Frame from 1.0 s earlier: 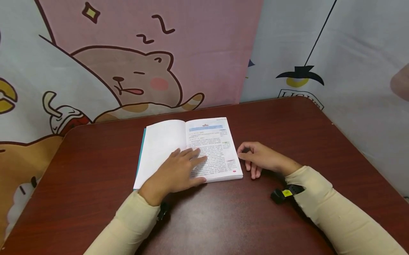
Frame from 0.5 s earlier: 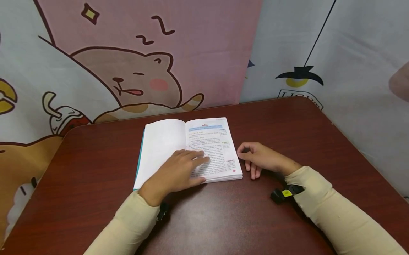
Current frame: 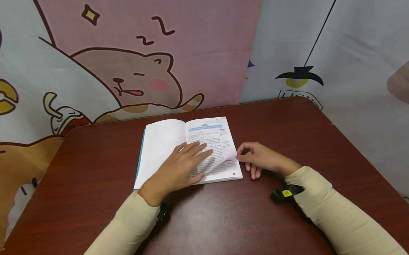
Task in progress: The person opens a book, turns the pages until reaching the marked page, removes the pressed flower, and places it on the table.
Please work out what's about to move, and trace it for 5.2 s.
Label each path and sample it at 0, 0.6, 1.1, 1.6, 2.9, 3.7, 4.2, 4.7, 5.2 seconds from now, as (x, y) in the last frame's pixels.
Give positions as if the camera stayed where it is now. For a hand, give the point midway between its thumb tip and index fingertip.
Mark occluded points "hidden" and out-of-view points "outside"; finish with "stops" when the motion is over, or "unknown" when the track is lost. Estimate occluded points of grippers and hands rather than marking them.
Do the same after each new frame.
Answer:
left hand: (213, 162) (213, 155) (211, 158) (205, 159) (200, 161) unknown

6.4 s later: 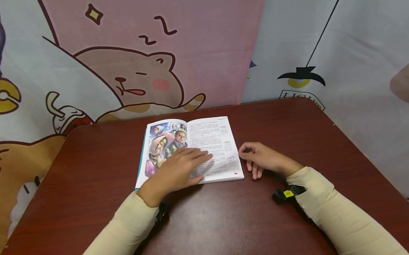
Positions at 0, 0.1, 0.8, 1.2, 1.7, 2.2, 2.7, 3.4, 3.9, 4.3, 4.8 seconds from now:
left hand: (212, 167) (213, 164) (214, 159) (210, 162) (208, 163) (206, 163) (205, 162) (203, 162) (200, 161) (199, 161) (206, 165)

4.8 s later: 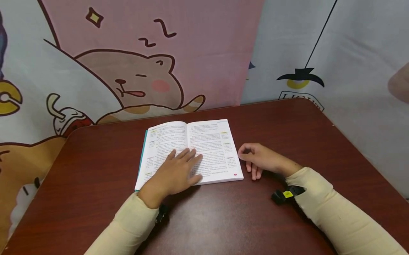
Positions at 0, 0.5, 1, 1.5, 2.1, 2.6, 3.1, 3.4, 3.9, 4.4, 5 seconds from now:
left hand: (206, 166) (209, 171) (209, 170) (209, 173) (209, 173) (209, 173) (209, 170) (210, 166) (212, 161) (211, 159) (207, 166)

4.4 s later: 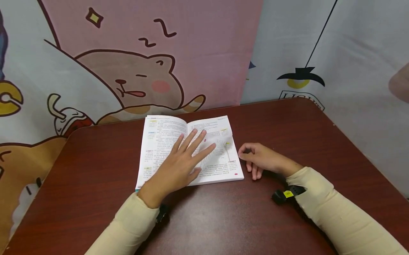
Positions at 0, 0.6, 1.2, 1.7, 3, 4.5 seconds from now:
left hand: (211, 158) (208, 165) (205, 163) (201, 160) (203, 164) unknown
right hand: (243, 157) (243, 157) (243, 157) (243, 157) (243, 155) (235, 143)

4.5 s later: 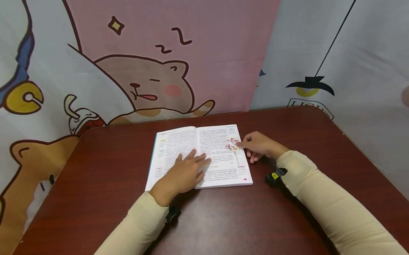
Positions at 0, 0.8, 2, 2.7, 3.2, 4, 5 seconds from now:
pressed pink flower sprig: (234, 149) (237, 149) (246, 146) (253, 145) (254, 147) (253, 149) (251, 144)
right hand: (244, 147) (245, 147) (251, 142) (259, 139) (261, 142) (261, 145) (250, 157)

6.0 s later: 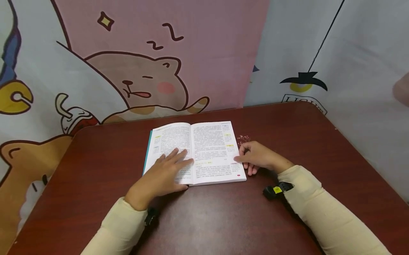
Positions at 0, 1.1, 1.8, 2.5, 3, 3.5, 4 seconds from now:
left hand: (194, 174) (186, 170) (180, 160) (182, 157) (189, 150) (204, 144) unknown

